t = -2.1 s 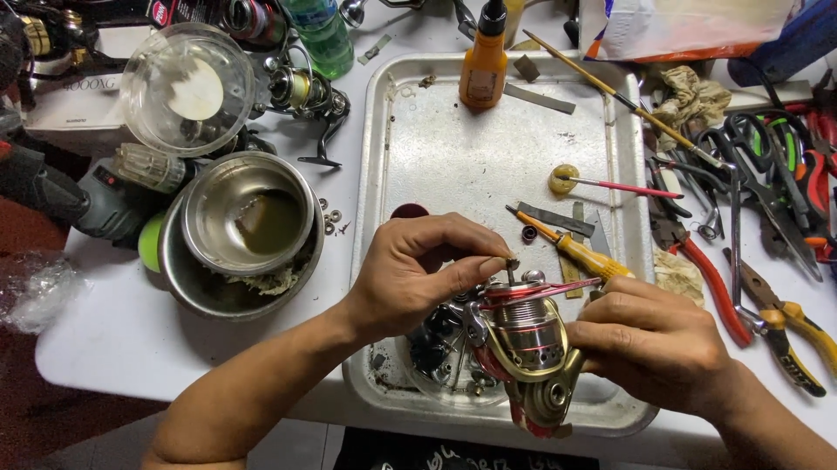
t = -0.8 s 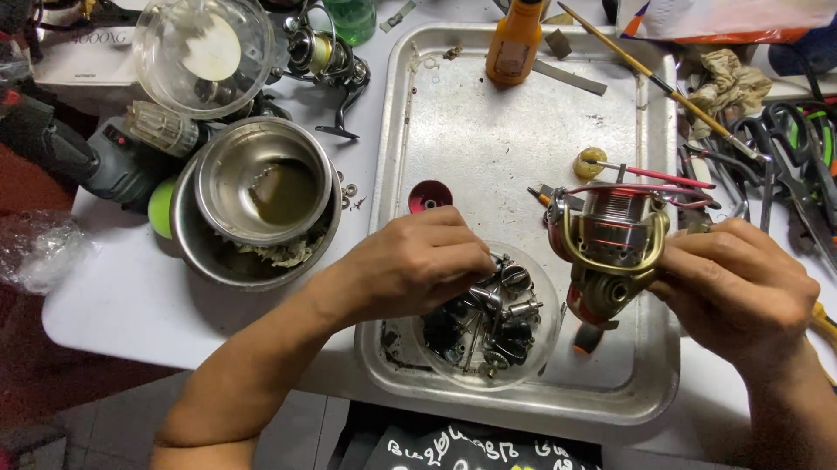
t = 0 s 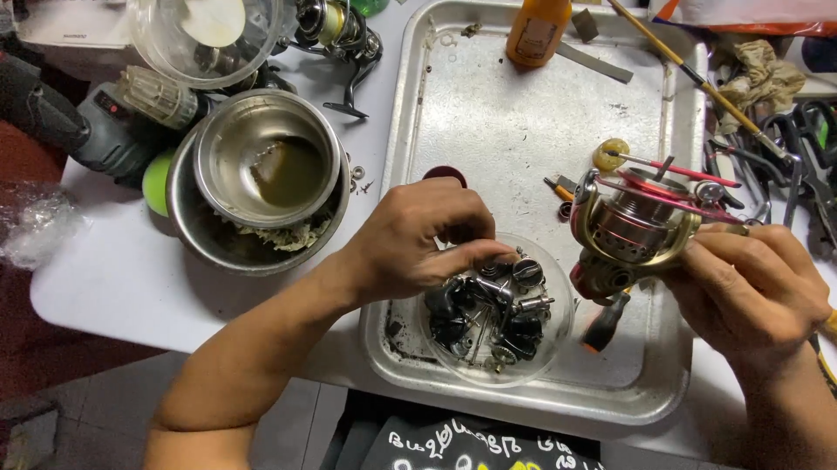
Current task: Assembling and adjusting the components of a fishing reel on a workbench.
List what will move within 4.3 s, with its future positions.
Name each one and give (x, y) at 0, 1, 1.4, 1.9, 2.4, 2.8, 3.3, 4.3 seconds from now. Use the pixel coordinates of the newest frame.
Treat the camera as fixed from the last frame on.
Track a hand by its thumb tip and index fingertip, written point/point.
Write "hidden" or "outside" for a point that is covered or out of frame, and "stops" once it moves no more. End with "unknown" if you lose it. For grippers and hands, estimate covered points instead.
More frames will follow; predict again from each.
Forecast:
gold and red fishing reel: (633, 228) (640, 213) (645, 212) (653, 210) (657, 209) (652, 209) stops
black reel crank handle: (489, 287) (499, 268) (503, 270) (508, 240) (507, 254) (512, 290) (518, 256) (525, 257)
left hand: (507, 255)/(484, 246) (477, 318)/(472, 289) (486, 277)/(484, 256) (495, 248)/(487, 230) (501, 266)/(487, 246) (487, 320)/(499, 278) (492, 243)/(489, 251) (459, 297)/(470, 299)
right hand: (665, 254)/(674, 245) (667, 243)/(684, 231) (675, 245)/(692, 238) (681, 244)/(696, 227) (681, 243)/(700, 228) (679, 241)/(695, 226) (675, 242)/(693, 227) (671, 241)/(686, 222)

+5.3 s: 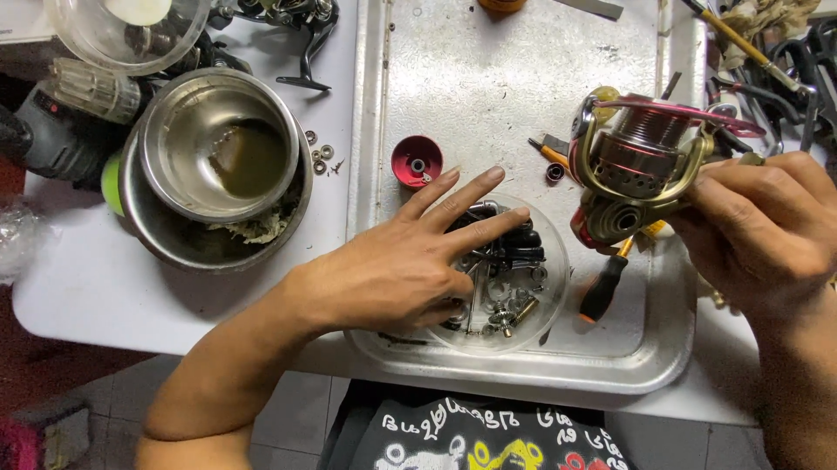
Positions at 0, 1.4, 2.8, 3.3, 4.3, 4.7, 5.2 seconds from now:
gold and red fishing reel: (640, 166) (637, 171) (627, 161) (631, 156) (606, 164) (611, 174) (645, 156)
clear plastic tub of reel parts: (497, 277) (497, 277) (497, 277) (497, 277) (497, 277) (515, 277) (500, 293)
clear round plastic lid: (129, 13) (129, 13) outside outside (68, 302) stops
black reel crank handle: (497, 230) (497, 230) (497, 230) (497, 230) (497, 230) (497, 230) (483, 240)
left hand: (458, 306)/(438, 308) (469, 210)/(503, 193) (222, 38)/(181, 2) (70, 186)/(43, 175) (295, 297)/(279, 288) (449, 248)/(448, 199) (417, 257)/(437, 211)
right hand: (663, 200)/(686, 182) (664, 204)/(681, 184) (662, 202)/(680, 177) (668, 196)/(680, 176) (656, 205)/(665, 176) (665, 203)/(659, 184) (688, 199)/(703, 175)

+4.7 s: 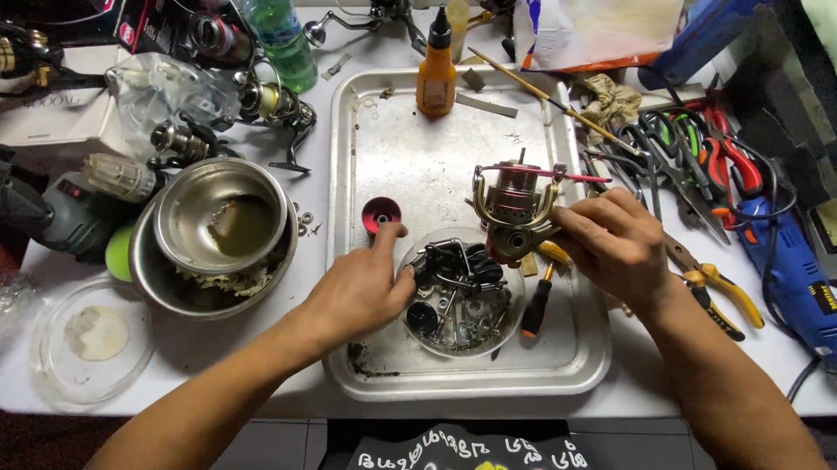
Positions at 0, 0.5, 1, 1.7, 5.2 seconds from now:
gold and red fishing reel: (515, 210) (535, 197) (556, 176) (517, 195) (507, 211)
clear plastic tub of reel parts: (460, 291) (447, 301) outside (58, 343) (71, 333)
black reel crank handle: (451, 256) (431, 261) outside hidden hidden
left hand: (410, 279)/(406, 242) (385, 285)/(398, 251) outside (4, 387)/outside unknown
right hand: (552, 226)/(547, 214) (566, 222)/(572, 206) (574, 207)/(569, 201) (547, 221)/(550, 200) (545, 227)/(540, 213)

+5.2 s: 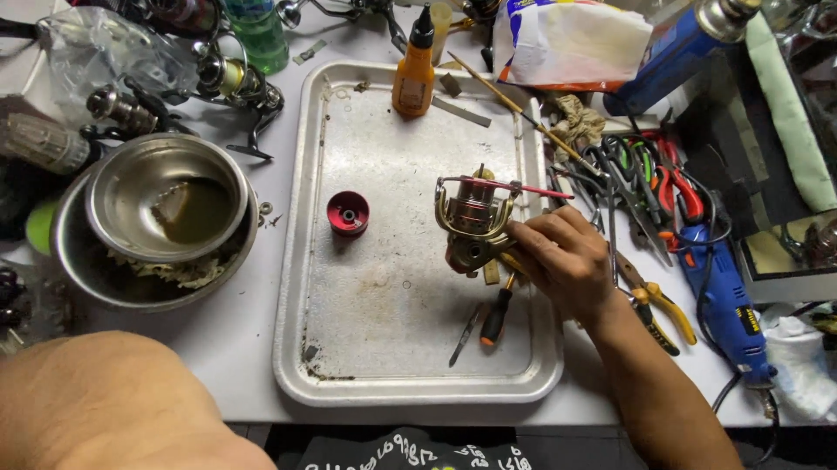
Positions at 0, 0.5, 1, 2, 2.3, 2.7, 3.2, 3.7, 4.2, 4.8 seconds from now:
gold and red fishing reel: (473, 222) (471, 218) (470, 219) (457, 231) (455, 230) (448, 227) (411, 244) (409, 262) stops
right hand: (509, 242)/(505, 228) (501, 239)/(499, 226) (505, 240)/(502, 227) (495, 242)/(486, 230) (490, 244)/(486, 231) (484, 238)/(480, 230) (449, 249)/(449, 243) (446, 264)/(443, 254) stops

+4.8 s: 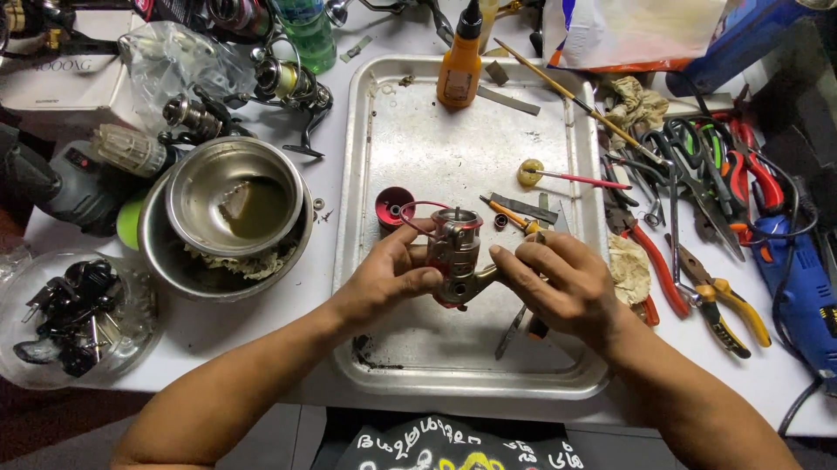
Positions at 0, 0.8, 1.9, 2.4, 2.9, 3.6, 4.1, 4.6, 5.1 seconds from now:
gold and red fishing reel: (455, 256) (440, 233) (468, 277) (461, 281) (459, 273) (451, 267) (456, 247) (440, 247) (409, 227)
left hand: (444, 278)/(456, 220) (441, 275)/(419, 180) (447, 308)/(463, 238) (441, 307)/(461, 239) (436, 303)/(456, 233) (431, 295)/(446, 223) (448, 306)/(445, 214) (437, 272)/(452, 227) (397, 225)/(409, 173)
right hand: (497, 258)/(496, 253) (484, 291)/(486, 256) (503, 300)/(507, 248) (531, 333)/(506, 256) (538, 323)/(510, 242) (543, 296)/(518, 261) (486, 290)/(474, 269) (490, 289)/(493, 242) (466, 237)/(457, 222)

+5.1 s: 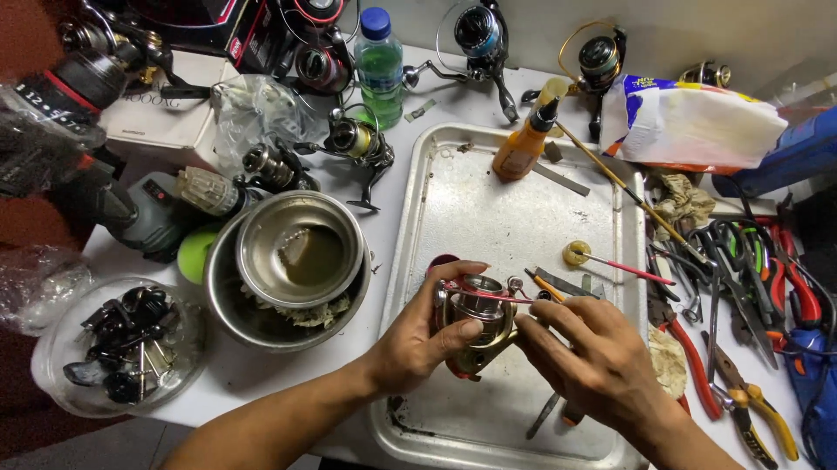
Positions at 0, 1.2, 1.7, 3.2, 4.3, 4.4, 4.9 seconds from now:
gold and red fishing reel: (476, 320) (461, 156) (417, 104) (388, 161) (322, 215) (320, 218) (320, 224)
nested steel bowls: (289, 268) (289, 268) (289, 268) (292, 278) (281, 375) stops
left hand: (476, 329)/(484, 269) (452, 311)/(394, 226) (389, 275)/(385, 242) (217, 290)/(218, 243) (203, 380)/(204, 332) (202, 377)/(203, 330) (190, 363)/(209, 323)
right hand: (525, 332)/(521, 318) (505, 185)/(508, 177) (463, 141)/(472, 150) (434, 198)/(444, 202) (346, 241)/(335, 225) (348, 242)/(341, 230) (334, 241)/(351, 267)

